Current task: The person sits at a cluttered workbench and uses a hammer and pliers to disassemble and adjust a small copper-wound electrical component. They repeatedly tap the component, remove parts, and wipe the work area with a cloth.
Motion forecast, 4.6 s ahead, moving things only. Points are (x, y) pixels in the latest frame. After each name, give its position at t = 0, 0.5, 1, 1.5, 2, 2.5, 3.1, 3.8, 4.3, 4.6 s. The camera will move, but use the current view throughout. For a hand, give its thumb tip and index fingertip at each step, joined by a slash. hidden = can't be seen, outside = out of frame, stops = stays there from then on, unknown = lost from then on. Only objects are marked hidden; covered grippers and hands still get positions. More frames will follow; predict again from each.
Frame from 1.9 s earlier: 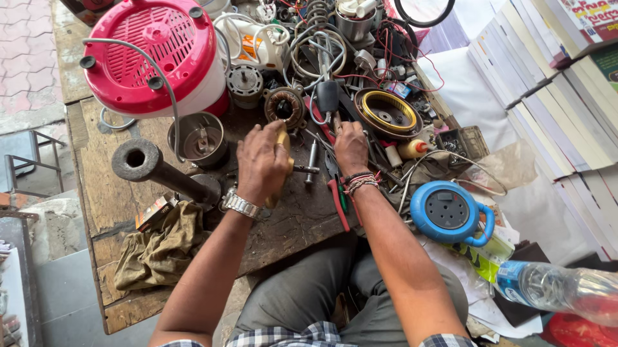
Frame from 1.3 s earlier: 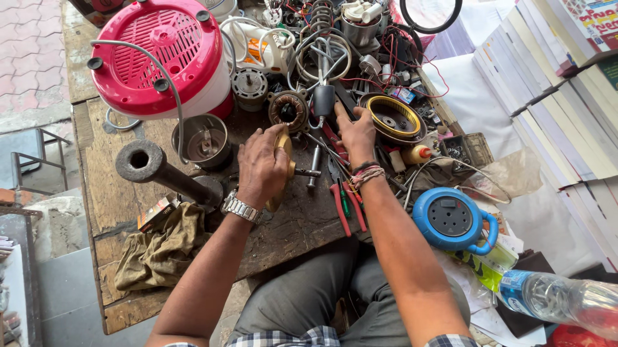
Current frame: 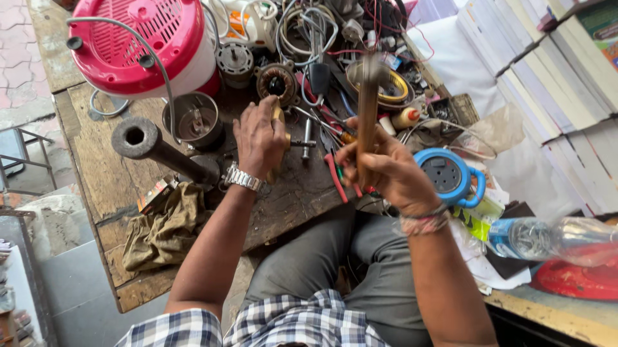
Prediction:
wooden-handled ball-peen hammer: (367, 114) (362, 166) (378, 165) (341, 157) (328, 166) (330, 168) (379, 157) (338, 168) (322, 181) (304, 198)
round gold fan motor cover: (277, 138) (279, 139) (279, 138) (271, 140) (263, 140) (261, 145) (268, 143) (271, 147) (263, 142) (267, 142)
left hand: (278, 121)/(274, 97) (286, 128)/(271, 94) (286, 126)/(273, 93) (273, 131)/(258, 97) (266, 128)/(247, 95) (262, 130)/(243, 98) (271, 135)/(255, 103) (276, 133)/(262, 102) (265, 128)/(250, 97) (261, 114)/(255, 97)
right hand: (362, 152)/(357, 131) (365, 162)/(350, 162) (385, 152)/(362, 164) (344, 151)/(336, 162) (327, 166)/(323, 171) (327, 168)/(323, 170) (369, 161)/(352, 169) (327, 173)/(326, 183) (321, 202)/(327, 189) (317, 215)/(318, 202)

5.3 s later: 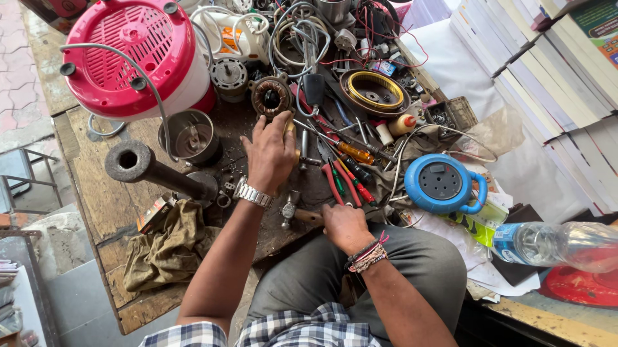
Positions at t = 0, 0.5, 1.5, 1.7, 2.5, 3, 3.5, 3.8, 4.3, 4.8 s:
wooden-handled ball-peen hammer: (309, 217) (319, 215) (319, 215) (319, 215) (319, 215) (319, 215) (319, 215) (310, 213) (345, 169) (359, 149)
round gold fan motor cover: (288, 149) (271, 160) (295, 157) (295, 157) (294, 156) (293, 154) (284, 150) (286, 151) (276, 147) (278, 148)
left hand: (290, 131)/(286, 113) (262, 138)/(258, 120) (295, 147)/(294, 124) (294, 147)/(293, 124) (293, 145)/(292, 123) (292, 146)/(292, 123) (278, 130)/(277, 111) (280, 124)/(278, 107) (261, 122)/(257, 106) (261, 123)/(255, 105)
right hand: (325, 228)/(328, 214) (313, 166)/(315, 156) (307, 162)/(307, 170) (307, 161)/(307, 169) (306, 162)/(308, 168) (304, 159)/(306, 165) (321, 212)/(329, 198) (317, 211)/(318, 209) (337, 180)/(346, 173) (332, 163)/(335, 169)

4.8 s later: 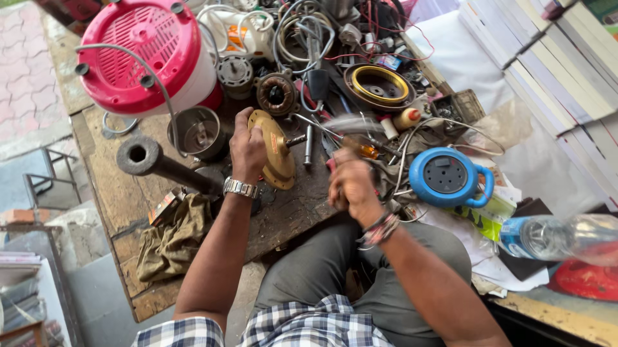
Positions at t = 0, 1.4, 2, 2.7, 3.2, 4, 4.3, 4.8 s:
wooden-handled ball-peen hammer: (350, 147) (327, 165) (328, 168) (330, 172) (330, 172) (328, 159) (351, 143) (353, 143)
round gold fan motor cover: (272, 148) (292, 164) (295, 160) (356, 95) (371, 83) (366, 78) stops
copper-wound fan stator with shaft: hidden (220, 176) (220, 176) (220, 176) (220, 176) (228, 176) (226, 174) (262, 167)
left hand: (254, 124)/(248, 106) (292, 182)/(280, 157) (296, 182)/(300, 178) (288, 190)/(271, 168) (261, 182)/(237, 162) (228, 154)/(217, 148) (227, 153)/(214, 150) (262, 152)/(257, 148)
right hand: (325, 161)/(328, 168) (333, 176)/(335, 162) (335, 144)/(318, 160) (378, 111)/(367, 112) (383, 91)/(371, 92) (337, 171)/(335, 157) (353, 152)/(356, 139) (344, 148)/(344, 135)

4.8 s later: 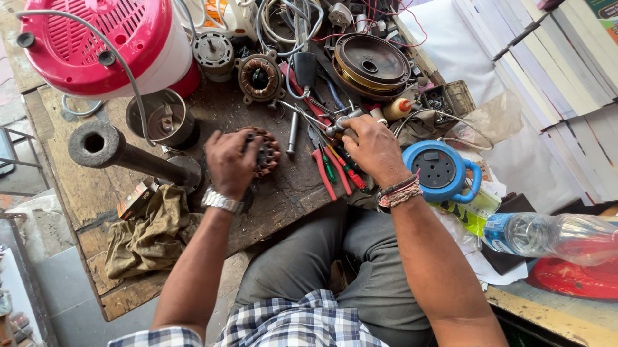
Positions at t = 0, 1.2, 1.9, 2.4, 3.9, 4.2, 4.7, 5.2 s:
copper-wound fan stator with shaft: (256, 152) (280, 153) (280, 153) (280, 153) (280, 153) (280, 153) (273, 155) (274, 153)
left hand: (257, 137)/(251, 133) (241, 159)/(253, 157) (200, 164)/(253, 158) (218, 154)/(208, 140) (249, 160)/(238, 150) (246, 155)/(240, 147) (250, 145)/(249, 146) (258, 150)/(251, 146)
right hand: (344, 137)/(344, 124) (303, 199)/(299, 194) (262, 206)/(232, 190) (321, 194)/(310, 179) (343, 181)/(342, 155) (339, 180)/(338, 156) (327, 173)/(325, 152) (326, 174)/(325, 156)

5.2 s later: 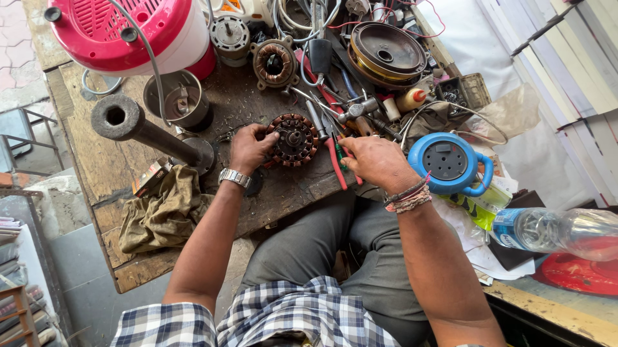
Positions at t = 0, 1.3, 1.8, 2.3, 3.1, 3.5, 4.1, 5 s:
left hand: (276, 136)/(269, 133) (294, 159)/(278, 128) (293, 159)/(271, 137) (290, 158)/(270, 142) (287, 153)/(284, 145) (286, 156)/(286, 146) (282, 144)/(263, 122) (282, 136)/(276, 127)
right hand: (344, 161)/(343, 143) (343, 167)/(340, 147) (341, 170)/(339, 149) (342, 171)/(341, 151) stops

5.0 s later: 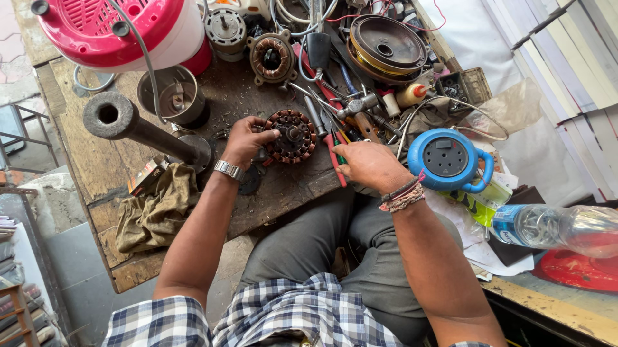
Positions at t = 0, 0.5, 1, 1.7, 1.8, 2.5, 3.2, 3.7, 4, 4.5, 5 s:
copper-wound fan stator with shaft: (290, 136) (278, 124) (287, 132) (284, 135) (284, 135) (297, 126) (299, 124) (300, 126) (301, 126) (306, 124) (286, 130)
left hand: (277, 133)/(272, 124) (282, 126)/(274, 115) (292, 139)/(281, 127) (275, 161)/(269, 146) (274, 160)/(267, 146) (284, 144)/(273, 124) (306, 138)/(297, 121) (294, 150)/(285, 153) (295, 151)/(287, 154) (299, 141)/(299, 120) (266, 129)/(264, 124)

